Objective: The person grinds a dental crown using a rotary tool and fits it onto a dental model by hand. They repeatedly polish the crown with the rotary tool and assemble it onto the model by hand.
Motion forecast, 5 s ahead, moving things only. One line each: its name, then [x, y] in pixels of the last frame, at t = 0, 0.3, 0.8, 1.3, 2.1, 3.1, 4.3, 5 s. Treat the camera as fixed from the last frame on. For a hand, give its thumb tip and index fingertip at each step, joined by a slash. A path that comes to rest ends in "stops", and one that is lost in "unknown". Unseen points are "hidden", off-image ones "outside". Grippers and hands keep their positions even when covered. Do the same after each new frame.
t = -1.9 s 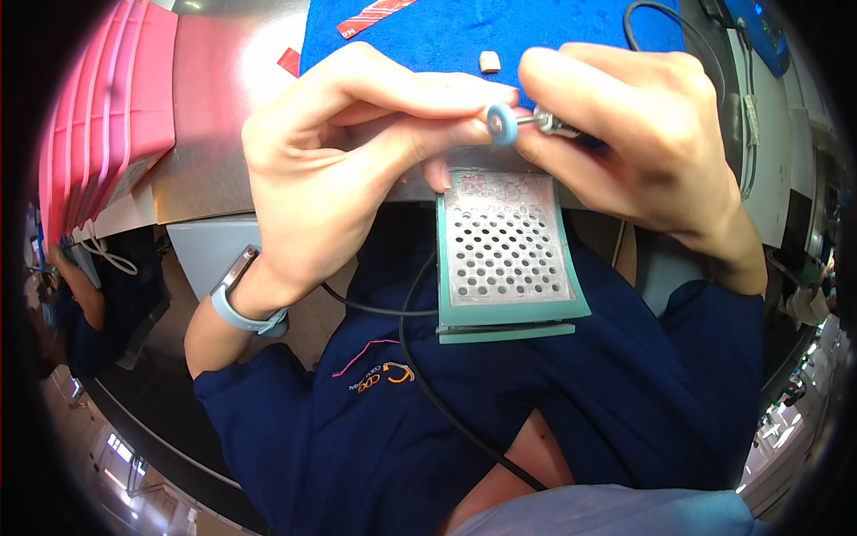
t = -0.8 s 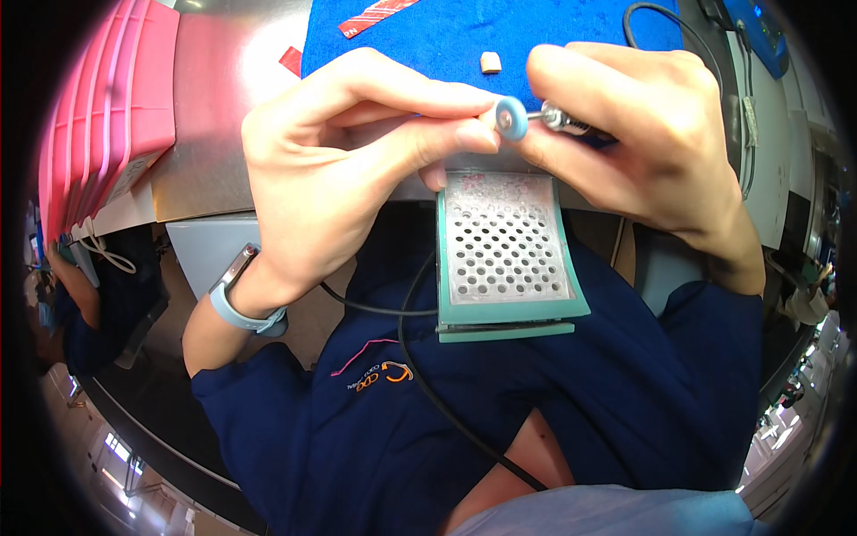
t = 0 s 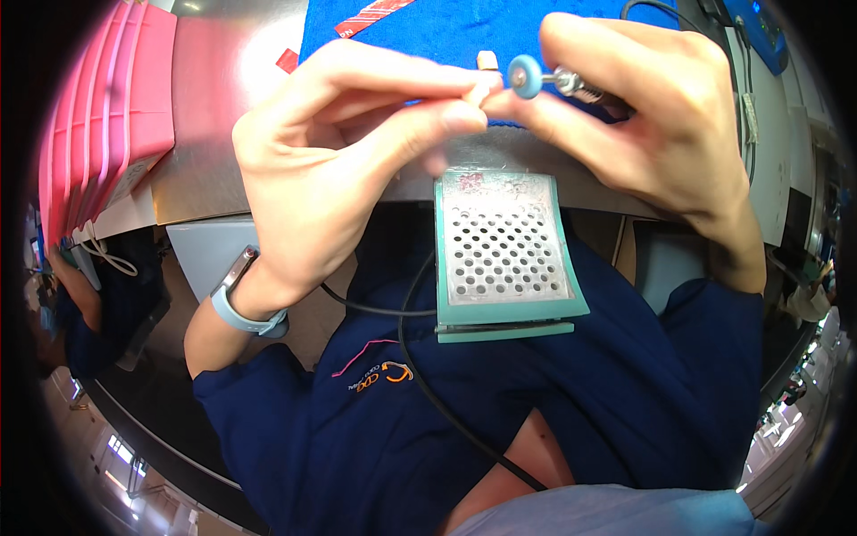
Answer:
rotary handpiece with blue polishing wheel: [597, 98] [605, 94] [595, 99] [585, 113] [586, 112] outside stops
small white dental crown: [478, 94] [481, 92] [483, 103] [483, 107] [482, 106] [460, 84] [484, 112] [492, 103]
small beige tooth model die: [487, 60] [487, 60] [487, 60] [487, 60] [487, 60] [482, 86] [503, 112] [514, 127]
left hand: [446, 111]/[445, 74] [455, 118]/[457, 67] [456, 120]/[448, 74] [450, 121]/[446, 90] [447, 119]/[443, 89] [428, 100]/[424, 54] [439, 137]/[459, 88] [434, 147]/[464, 100]
right hand: [527, 100]/[557, 79] [526, 104]/[550, 70] [521, 110]/[539, 61] [529, 114]/[537, 69] [531, 118]/[535, 74] [513, 97]/[491, 52] [513, 144]/[502, 107] [507, 159]/[495, 108]

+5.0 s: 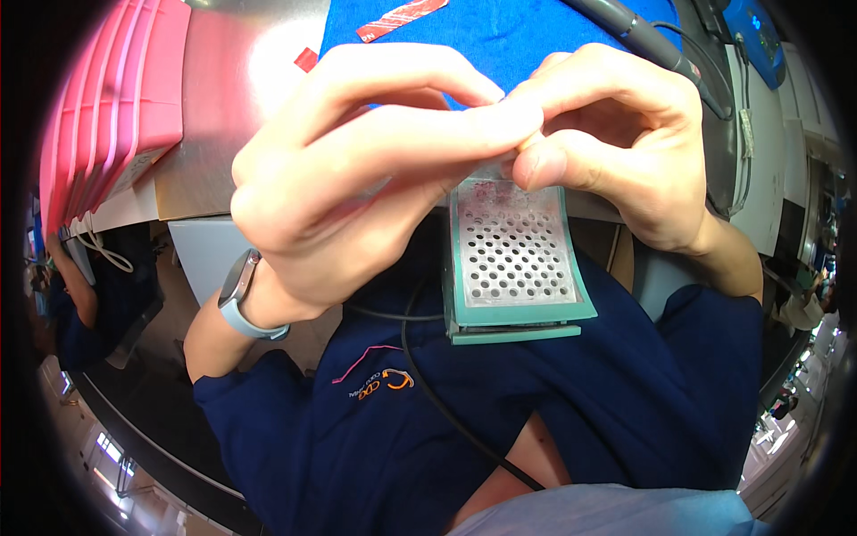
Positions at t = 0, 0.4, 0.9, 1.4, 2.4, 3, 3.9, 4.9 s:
small white dental crown: [510, 116] [513, 112] [512, 117] [519, 124] [499, 105] [493, 100] [482, 79] [479, 78]
small beige tooth model die: [532, 139] [526, 130] [526, 128] [530, 135] [511, 116] [506, 104] [497, 87] [492, 82]
left hand: [452, 155]/[490, 112] [453, 151]/[478, 90] [449, 152]/[471, 99] [459, 153]/[482, 99] [448, 134]/[467, 79] [450, 126]/[470, 76] [447, 100]/[466, 50] [456, 108]/[498, 56]
right hand: [523, 169]/[514, 120] [518, 173]/[509, 102] [517, 160]/[505, 111] [519, 161]/[503, 118] [516, 135]/[474, 120] [506, 132]/[470, 123] [510, 102]/[461, 91] [511, 100]/[464, 125]

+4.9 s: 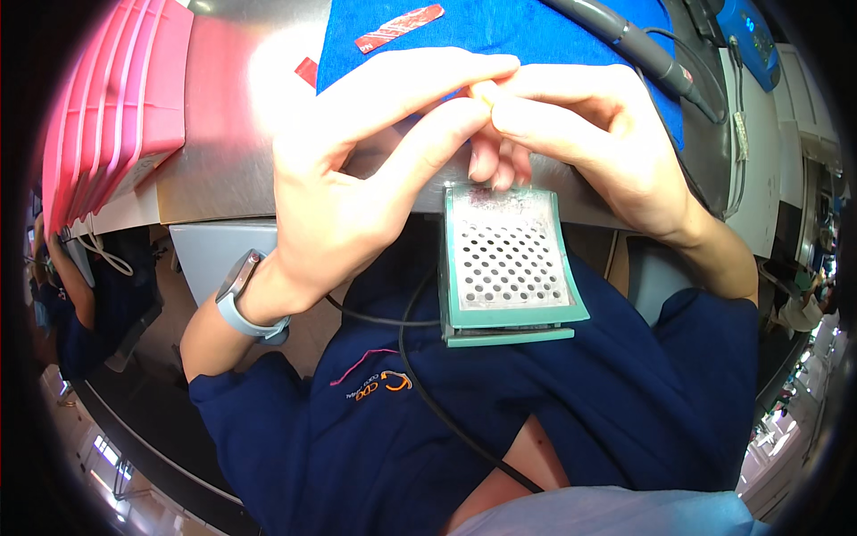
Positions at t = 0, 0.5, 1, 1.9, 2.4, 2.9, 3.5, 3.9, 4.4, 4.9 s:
rotary handpiece with blue polishing wheel: [624, 35] [624, 35] [624, 35] [624, 35] [624, 35] [619, 13] [584, 104] [579, 116] [582, 124] [583, 134]
small white dental crown: [481, 91] [480, 100] [483, 107] [489, 118] [467, 99] [462, 100] [481, 120] [482, 125] stops
small beige tooth model die: [493, 96] [490, 111] [494, 115] [504, 64] [507, 44] stops
left hand: [459, 120]/[498, 70] [467, 132]/[503, 78] [461, 126]/[503, 81] [477, 143]/[509, 84] [451, 116]/[458, 67] [444, 115]/[444, 77] [454, 139]/[455, 93] [454, 141]/[452, 108] [455, 143]/[453, 110] [454, 145]/[453, 115]
right hand: [511, 113]/[466, 136] [521, 118]/[468, 156] [521, 120]/[468, 168] [533, 121]/[479, 184] [512, 93]/[534, 109] [581, 16]/outside [519, 125]/[540, 59] [524, 132]/[543, 76] [532, 129]/[547, 83] [541, 129]/[552, 87]

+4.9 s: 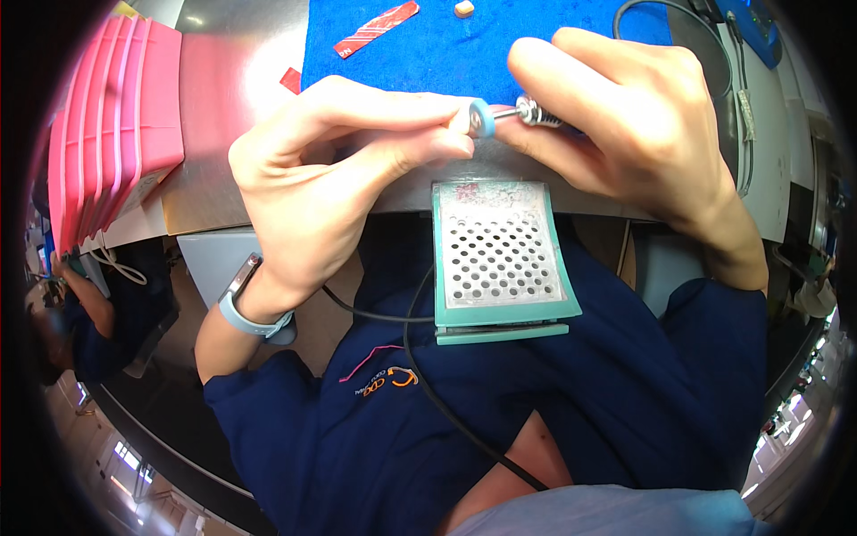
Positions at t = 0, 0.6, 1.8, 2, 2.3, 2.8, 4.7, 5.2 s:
rotary handpiece with blue polishing wheel: [552, 118] [556, 120] [558, 131] [557, 136] [561, 115] [560, 126] hidden [575, 107]
right hand: [522, 116]/[525, 71] [524, 121]/[527, 72] [528, 130]/[538, 84] [534, 133]/[535, 86] [517, 97]/[547, 62] [532, 125]/[532, 78] unknown

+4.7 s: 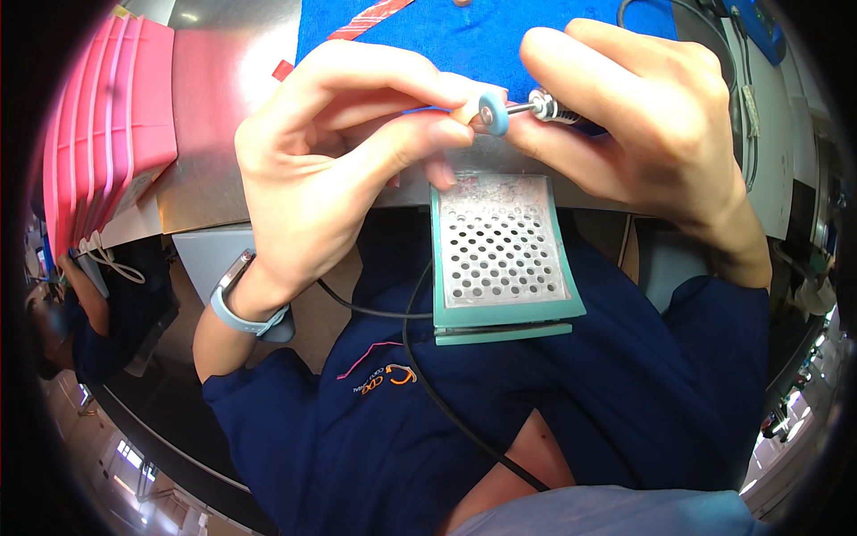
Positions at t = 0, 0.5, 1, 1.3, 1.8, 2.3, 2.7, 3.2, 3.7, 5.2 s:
rotary handpiece with blue polishing wheel: hidden [584, 97] [573, 106] [574, 106] [576, 110] [574, 119] [575, 110] [572, 118] [575, 127] [579, 97]

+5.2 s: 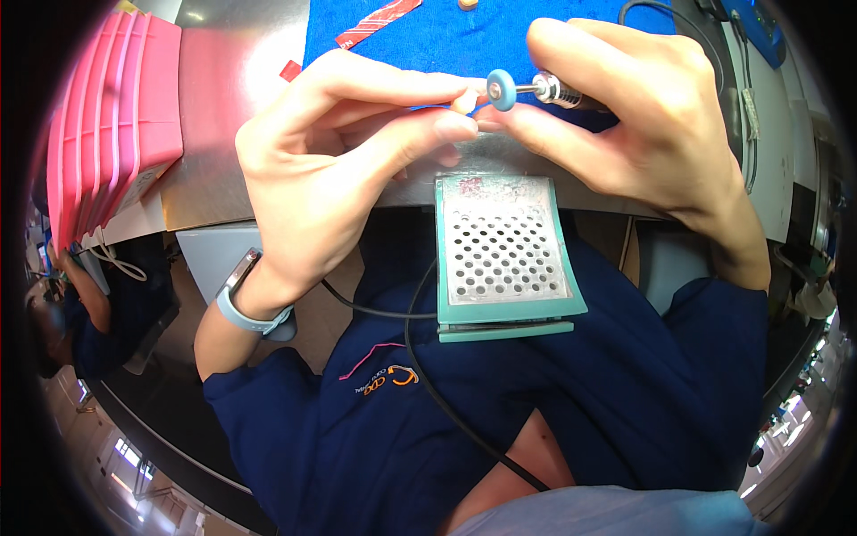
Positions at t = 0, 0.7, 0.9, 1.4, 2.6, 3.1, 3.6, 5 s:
rotary handpiece with blue polishing wheel: [578, 99] [563, 131] [565, 129] [568, 117] [577, 125] [573, 138] [548, 1] [665, 6]
small white dental crown: [465, 102] [470, 112] [471, 111] [471, 114] [475, 119] [473, 123] hidden [417, 49]
small beige tooth model die: [467, 4] [467, 4] [467, 4] [467, 4] [467, 4] [467, 4] [467, 4] [437, 49]
left hand: [440, 123]/[435, 81] [441, 126]/[441, 95] [438, 124]/[437, 94] [437, 127]/[428, 98] [447, 134]/[441, 97] [441, 135]/[437, 96] [336, 16]/outside [407, 80]/[400, 35]
right hand: [516, 108]/[546, 66] [535, 126]/[534, 85] [534, 119]/[534, 77] [533, 118]/[533, 75] [535, 123]/[541, 73] [540, 127]/[543, 85] [503, 16]/outside [449, 43]/[440, 24]

